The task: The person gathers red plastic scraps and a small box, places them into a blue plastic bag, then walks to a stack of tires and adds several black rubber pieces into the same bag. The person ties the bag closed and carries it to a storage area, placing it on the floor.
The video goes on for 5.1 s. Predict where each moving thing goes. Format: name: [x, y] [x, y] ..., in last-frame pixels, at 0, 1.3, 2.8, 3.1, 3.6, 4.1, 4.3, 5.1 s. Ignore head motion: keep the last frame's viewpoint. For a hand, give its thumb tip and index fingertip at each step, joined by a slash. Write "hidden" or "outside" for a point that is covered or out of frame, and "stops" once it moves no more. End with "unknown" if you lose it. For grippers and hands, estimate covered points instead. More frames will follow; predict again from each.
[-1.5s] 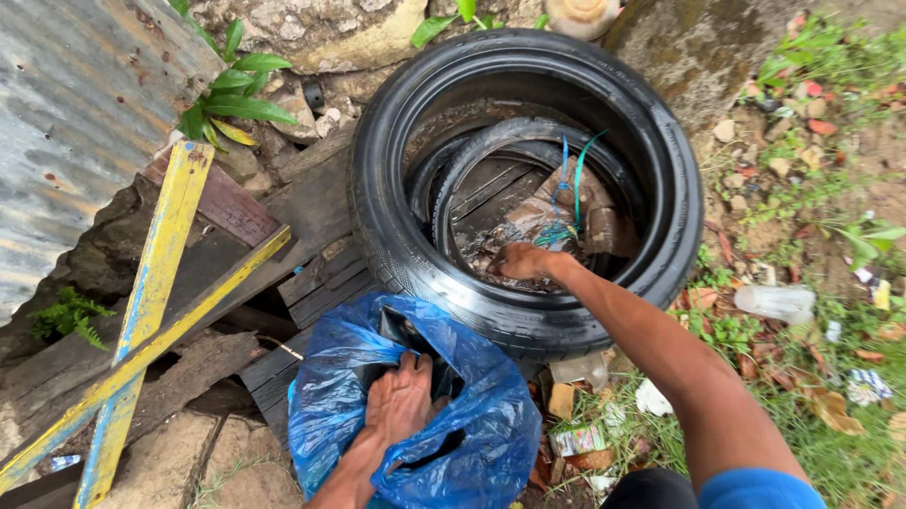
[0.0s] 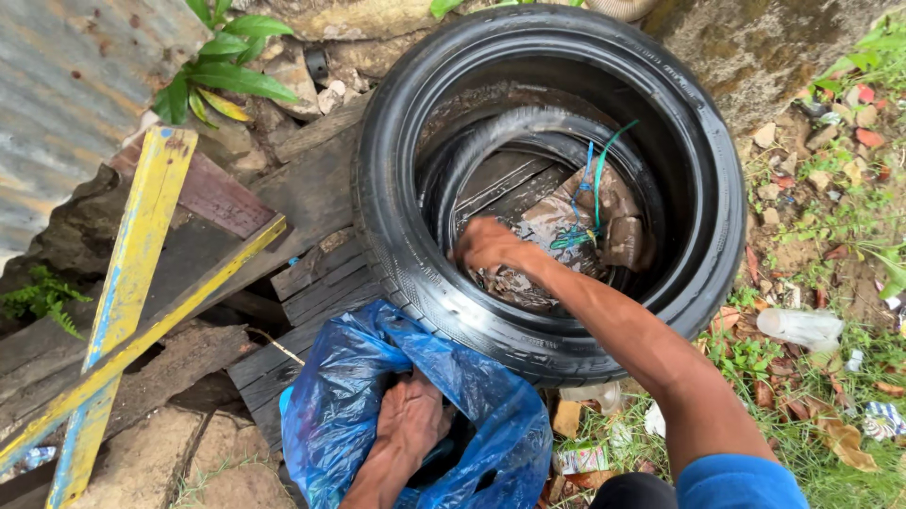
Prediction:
blue plastic bag: [418, 417] [416, 421] [397, 430] [399, 445] outside [391, 485] [404, 453] [411, 383]
wet cardboard scrap with green and blue straps: [580, 226] [564, 237] [794, 256] [666, 259] [447, 378] [354, 436] [372, 402] [372, 402]
small dirty plastic cup: [593, 394] [593, 394] [593, 394] [593, 394] hidden hidden hidden [769, 378]
left hand: [451, 405]/[438, 372] [450, 406]/[442, 376] [443, 392]/[419, 332] [336, 339]/[345, 346] [248, 339]/[268, 348] [327, 371]/[363, 354] [322, 383]/[343, 361] [365, 372]/[359, 360]
right hand: [462, 255]/[459, 258] [599, 262]/[580, 201] [902, 269]/outside [785, 275]/[787, 263] [476, 343]/[457, 313] [312, 408]/[314, 402] [501, 401]/[480, 375] [816, 361]/[793, 356]

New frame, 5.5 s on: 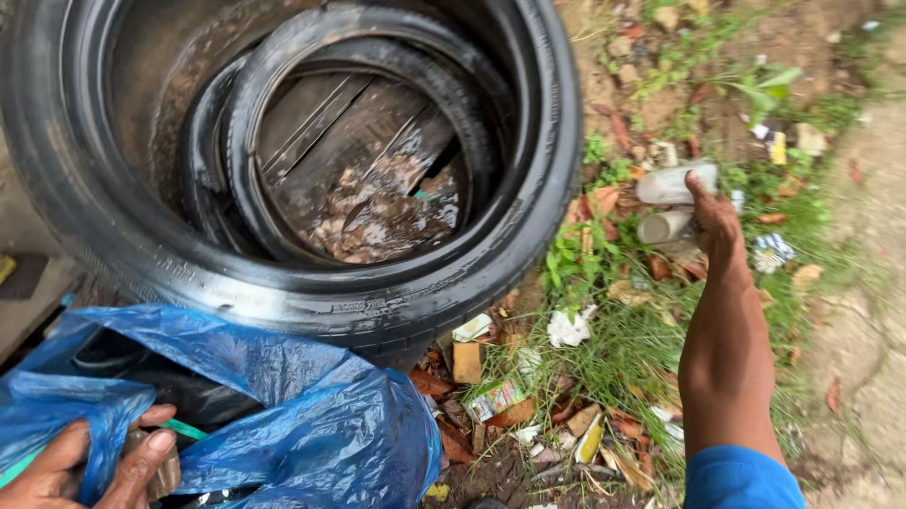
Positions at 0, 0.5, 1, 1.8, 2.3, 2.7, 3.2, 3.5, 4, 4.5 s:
blue plastic bag: [241, 417] [209, 444] outside outside [215, 484] [238, 507] outside outside hidden hidden
small dirty plastic cup: [665, 226] [682, 239] [436, 421] hidden hidden hidden hidden hidden hidden hidden
tall clear plastic cup: [675, 184] [699, 176] [484, 249] hidden hidden hidden outside stops
left hand: [156, 438]/[146, 423] [134, 452]/[142, 432] outside outside outside/[158, 475] [307, 473]/[287, 462] outside outside unknown
right hand: [679, 166]/[685, 190] [734, 170]/[743, 171] [534, 256]/[562, 219] outside/[74, 473] outside/[318, 494] outside outside outside unknown

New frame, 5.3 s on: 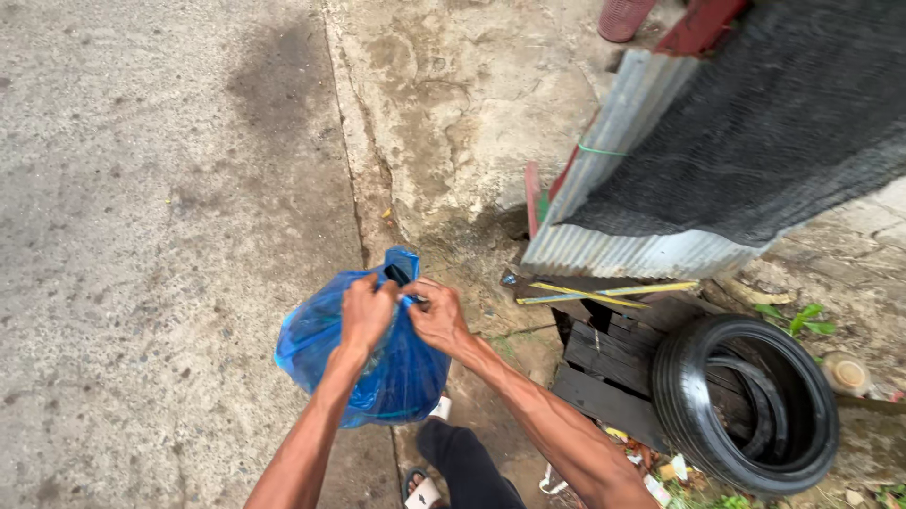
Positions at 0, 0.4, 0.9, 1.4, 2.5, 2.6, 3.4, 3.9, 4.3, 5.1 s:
blue plastic bag: [368, 346] [346, 264] [337, 157] [347, 81] [469, 22] [484, 15] outside [606, 9] [604, 29] [595, 58]
left hand: [389, 284]/[384, 288] [325, 216]/[322, 230] [336, 124]/[333, 134] [373, 44]/[371, 59] outside/[493, 5] outside outside outside [601, 14]/[600, 9] [592, 26]/[592, 25]
right hand: [410, 301]/[402, 295] [348, 231]/[335, 223] [361, 140]/[356, 135] [394, 74]/[391, 74] [509, 38]/[508, 39] [522, 37]/[524, 39] [583, 21]/[586, 16] [625, 36]/[629, 34] [599, 44]/[616, 54] [586, 87]/[593, 88]

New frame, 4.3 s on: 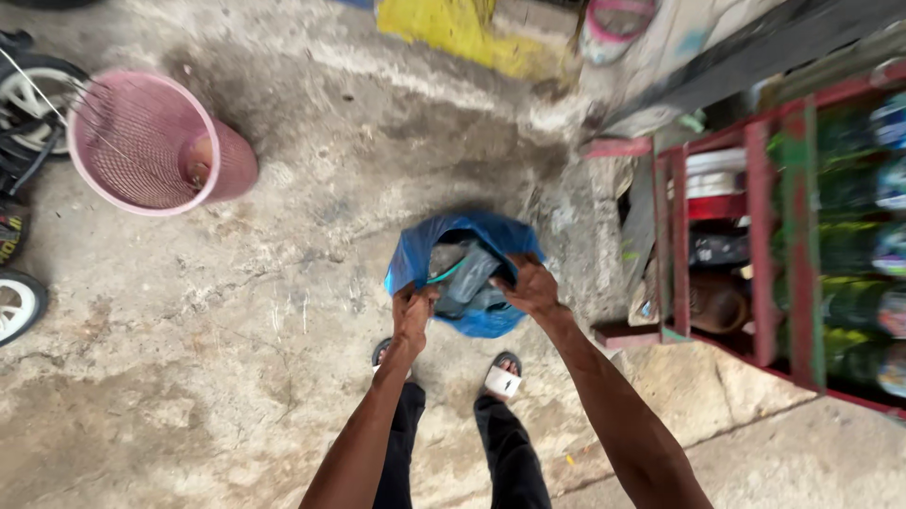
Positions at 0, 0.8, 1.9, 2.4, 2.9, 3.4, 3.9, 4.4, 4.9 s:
blue plastic bag: [464, 273] [473, 264] [492, 186] [491, 109] [486, 100] [489, 129] [462, 126] [469, 131] [472, 135]
left hand: [438, 284]/[432, 289] [427, 283]/[427, 284] [448, 205]/[443, 207] [464, 121]/[456, 125] [440, 107]/[435, 104] [460, 85]/[461, 73] [499, 77]/[513, 76] [503, 62]/[509, 78] [512, 102]/[514, 105]
right hand: [488, 276]/[506, 244] [517, 271]/[511, 257] [580, 168]/[581, 157] [570, 96]/[572, 88] [572, 92]/[581, 88] [573, 157]/[582, 151] [475, 105]/[476, 95] [496, 98]/[497, 91] [512, 88]/[504, 87]

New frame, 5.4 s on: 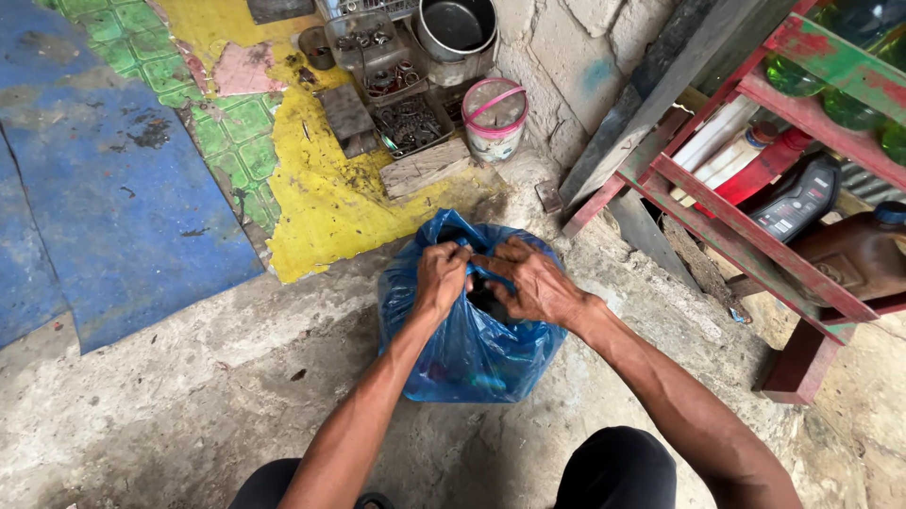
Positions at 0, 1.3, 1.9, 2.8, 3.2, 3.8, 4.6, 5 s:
blue plastic bag: [471, 314] [488, 323] [484, 317] [482, 322] stops
left hand: [472, 242]/[474, 263] [487, 323]/[471, 334] [454, 339]/[447, 329] [472, 248]/[502, 248] [470, 249]/[504, 255] [487, 277]/[489, 274] [479, 268]/[480, 262] [482, 289]/[474, 291]
right hand: [492, 290]/[472, 260] [524, 247]/[515, 239] [518, 237]/[521, 234] [485, 299]/[500, 300] [491, 280]/[501, 288] [506, 271]/[513, 280] [488, 288]/[494, 292] [484, 291]/[480, 289]

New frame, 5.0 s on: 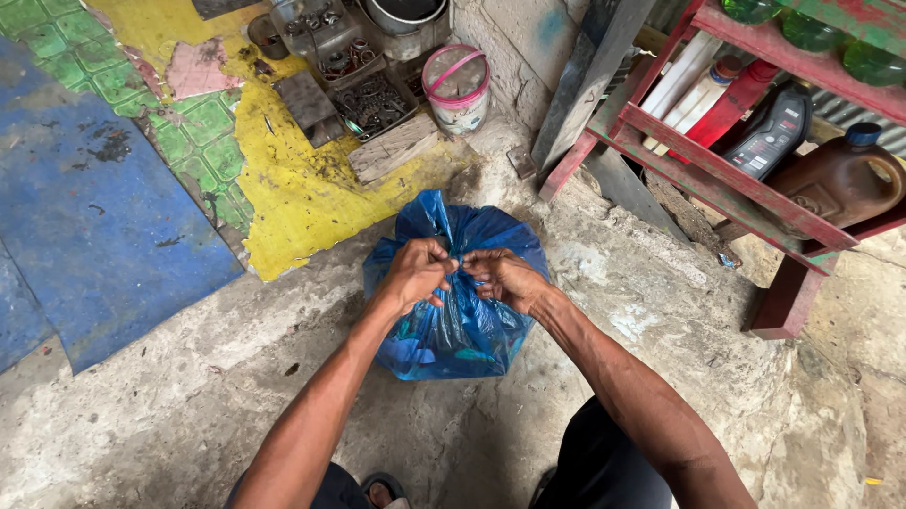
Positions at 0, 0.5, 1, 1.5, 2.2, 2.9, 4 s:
blue plastic bag: [456, 293] [453, 286] [452, 285] [451, 283] [449, 288] [492, 313] [677, 314]
left hand: [458, 261]/[451, 265] [405, 256]/[399, 247] [442, 228]/[439, 240] [442, 217]/[447, 226] [447, 237]/[438, 220] [463, 247]/[459, 216] [243, 254]/[207, 256]
right hand: [458, 262]/[454, 261] [492, 240]/[481, 238] [473, 235]/[471, 229] [485, 230]/[471, 214] [449, 248]/[437, 231] [491, 260]/[496, 269] [756, 250]/[774, 288]

